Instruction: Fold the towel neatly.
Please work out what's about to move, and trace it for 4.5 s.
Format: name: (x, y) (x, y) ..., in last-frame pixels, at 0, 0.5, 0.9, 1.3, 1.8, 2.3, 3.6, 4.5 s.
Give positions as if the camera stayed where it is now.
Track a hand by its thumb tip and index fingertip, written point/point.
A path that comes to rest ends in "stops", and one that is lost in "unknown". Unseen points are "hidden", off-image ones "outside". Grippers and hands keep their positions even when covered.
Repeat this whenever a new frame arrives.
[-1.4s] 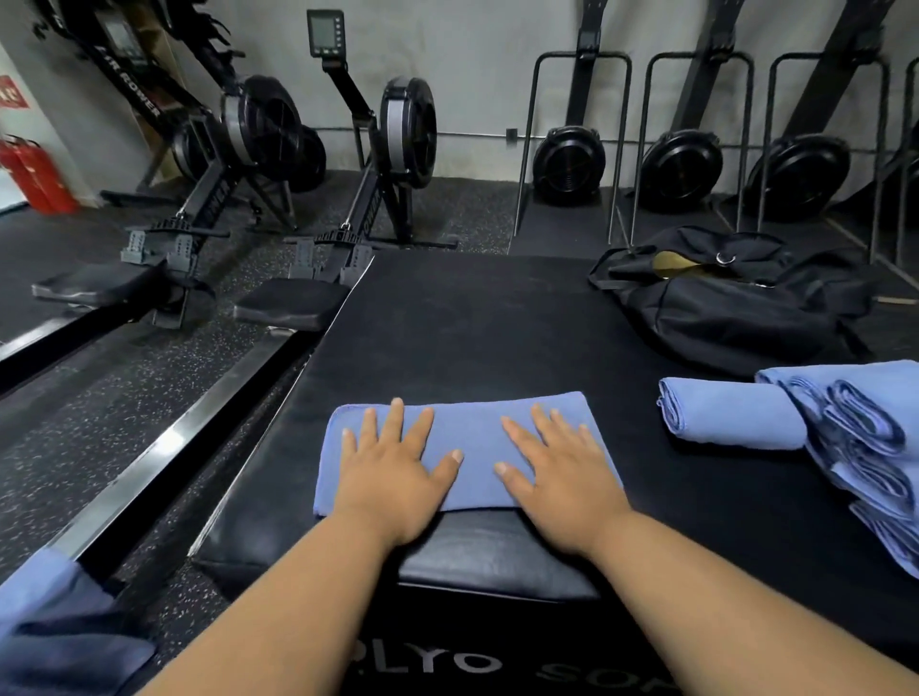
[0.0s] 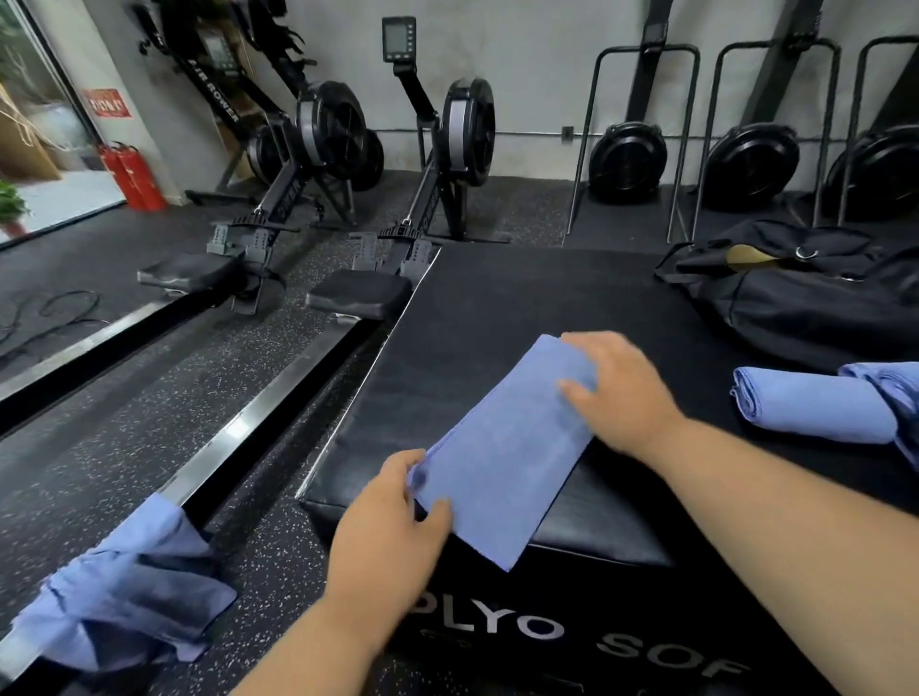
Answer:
blue microfiber towel: (505, 448) (519, 448) (519, 446) (543, 451) (535, 460) (537, 452) (540, 471) (537, 469)
left hand: (443, 501)/(424, 449) (428, 496)/(446, 458) (439, 513)/(445, 468) (459, 518)/(477, 501) (488, 477)/(479, 494) (488, 460)/(468, 481) (481, 459)/(465, 493) (509, 540)/(516, 461)
right hand: (564, 386)/(563, 346) (512, 566)/(495, 481) (537, 521)/(497, 487) (576, 530)/(538, 508) (592, 502)/(601, 528) (596, 484)/(625, 528) (600, 475)/(591, 455) (591, 535)/(566, 461)

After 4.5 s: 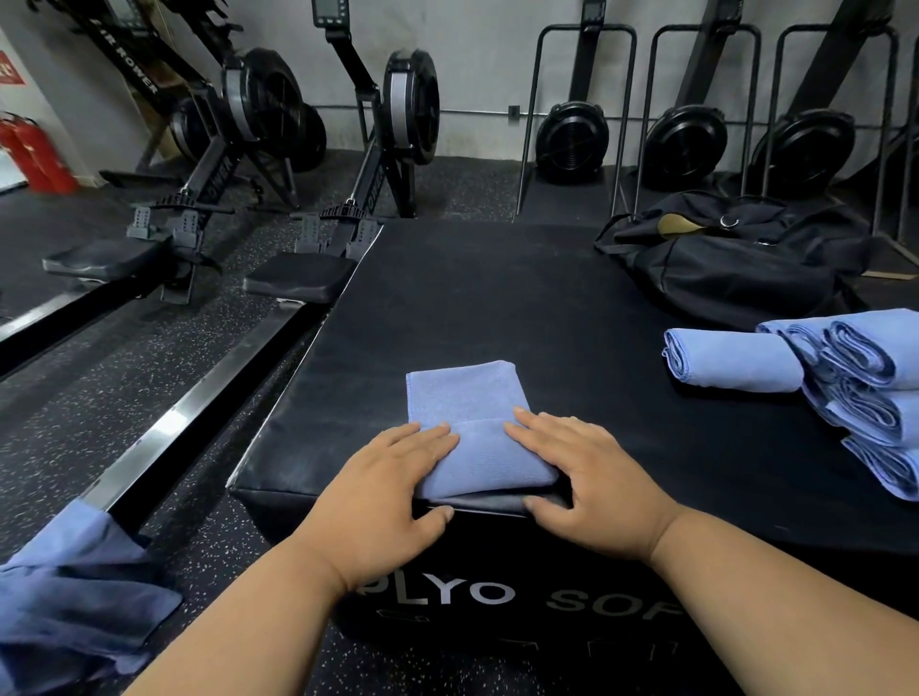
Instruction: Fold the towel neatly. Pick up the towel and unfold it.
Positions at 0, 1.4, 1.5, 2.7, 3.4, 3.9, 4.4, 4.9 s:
blue microfiber towel: (474, 435) (482, 432) (480, 432) (704, 433) (748, 418) (745, 410) stops
left hand: (449, 507)/(457, 430) (457, 407)/(450, 380) (452, 413)/(447, 383) (580, 421)/(565, 398) (578, 429)/(565, 402) (578, 427)/(564, 398) (300, 517)/(300, 465) (36, 676)/outside
right hand: (531, 497)/(506, 427) (511, 403)/(497, 379) (509, 411)/(497, 387) (804, 427)/(806, 400) (717, 438)/(708, 396) (635, 457)/(626, 399) (409, 510)/(388, 458) (162, 526)/(140, 478)

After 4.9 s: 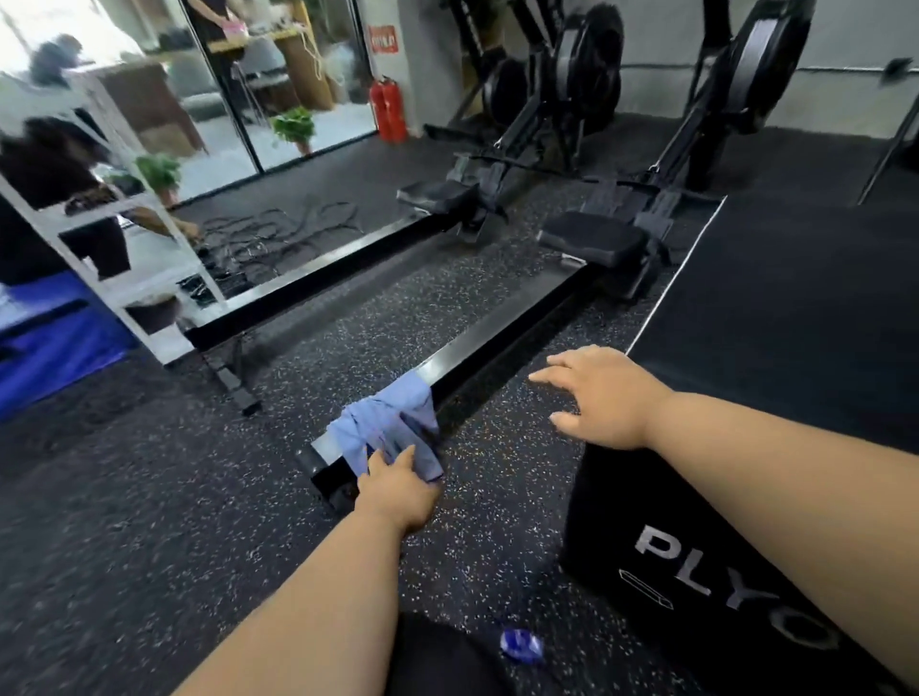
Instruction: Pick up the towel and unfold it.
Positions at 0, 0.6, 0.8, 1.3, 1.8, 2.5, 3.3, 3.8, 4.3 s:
blue Yoga Fitness towel: (385, 425) (385, 425) (385, 425) (388, 432) (391, 444) (516, 387) (683, 510) (695, 495) (724, 548)
left hand: (436, 479)/(408, 445) (406, 450)/(384, 442) (403, 456)/(380, 438) (386, 438)/(384, 440) (354, 392)/(351, 384) (450, 271)/(509, 185) outside (712, 509)/(661, 392) (806, 584)/(677, 425)
right hand: (550, 417)/(532, 373) (539, 419)/(539, 386) (538, 419)/(540, 388) (539, 420)/(544, 393) (543, 419)/(543, 387) (731, 456)/(728, 412) outside outside outside

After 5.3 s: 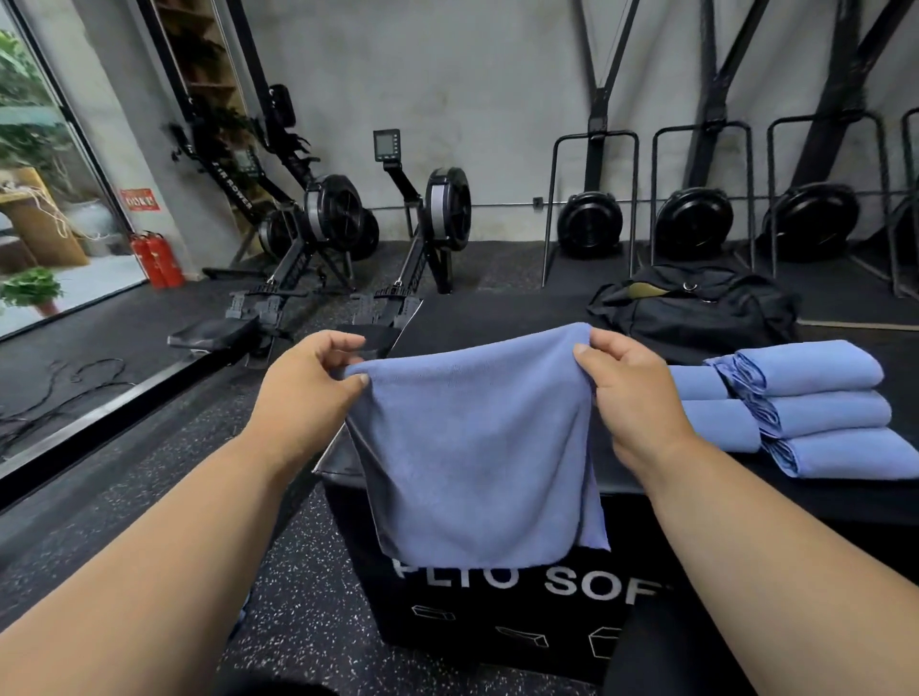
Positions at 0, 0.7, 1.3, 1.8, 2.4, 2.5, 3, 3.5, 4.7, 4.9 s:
blue Yoga Fitness towel: (477, 452) (505, 423) (520, 424) (528, 441) (525, 441) (527, 444) (525, 449) (494, 328) (473, 422) (475, 428)
left hand: (363, 379)/(365, 346) (435, 498)/(448, 458) (431, 415)/(440, 415) (444, 428)/(447, 424) (444, 411)/(450, 392) (444, 386)/(441, 367) (438, 382)/(431, 389) (409, 312)/(405, 327) (403, 360)/(403, 368) (408, 363)/(405, 367)
right hand: (577, 352)/(560, 341) (549, 491)/(534, 462) (596, 400)/(586, 398) (599, 400)/(591, 390) (590, 405)/(576, 376) (586, 377)/(576, 345) (563, 376)/(574, 372) (582, 303)/(586, 311) (518, 351)/(524, 360) (519, 356)/(522, 360)

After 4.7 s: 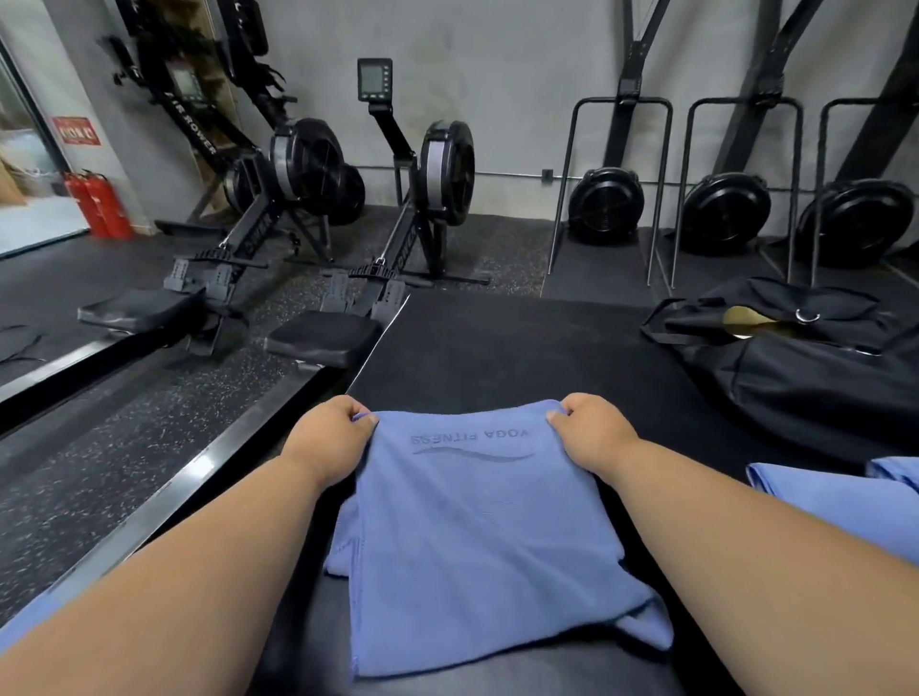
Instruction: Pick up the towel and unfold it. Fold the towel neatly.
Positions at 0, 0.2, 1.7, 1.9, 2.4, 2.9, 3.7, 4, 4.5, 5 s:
blue Yoga Fitness towel: (481, 534) (482, 539) (516, 457) (559, 547) hidden hidden hidden hidden hidden hidden
left hand: (370, 413)/(368, 427) (379, 416)/(373, 421) (244, 334)/(261, 320) (158, 381)/(188, 332) unknown
right hand: (558, 409)/(567, 427) (557, 415)/(560, 420) (721, 306)/(775, 286) (902, 367)/outside unknown

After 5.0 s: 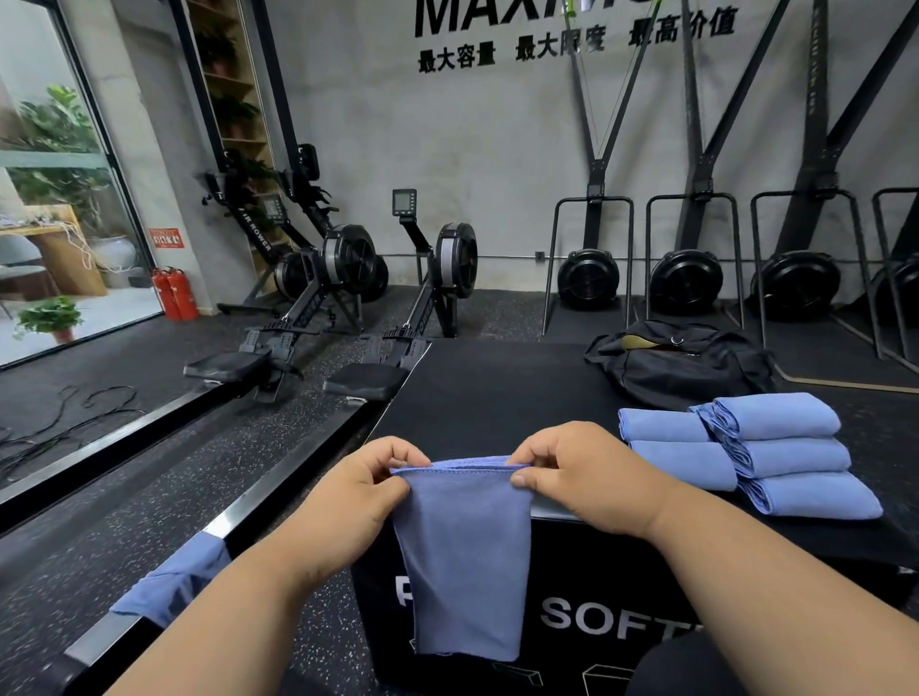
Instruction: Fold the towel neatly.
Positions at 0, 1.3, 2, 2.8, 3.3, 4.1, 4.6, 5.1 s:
blue Yoga Fitness towel: (464, 557) (476, 284) (465, 444) (468, 476) (469, 481) (464, 451) stops
left hand: (398, 491)/(428, 477) (432, 240)/(443, 238) (421, 463)/(429, 458) (473, 399)/(468, 387) (477, 396)/(469, 382) (448, 465)/(420, 425) (438, 511)/(439, 483) (429, 493)/(439, 478)
right hand: (512, 475)/(509, 477) (518, 239)/(511, 239) (498, 451)/(492, 442) (478, 401)/(477, 377) (487, 399)/(482, 378) (472, 475)/(467, 423) (485, 508)/(474, 472) (484, 501)/(477, 473)

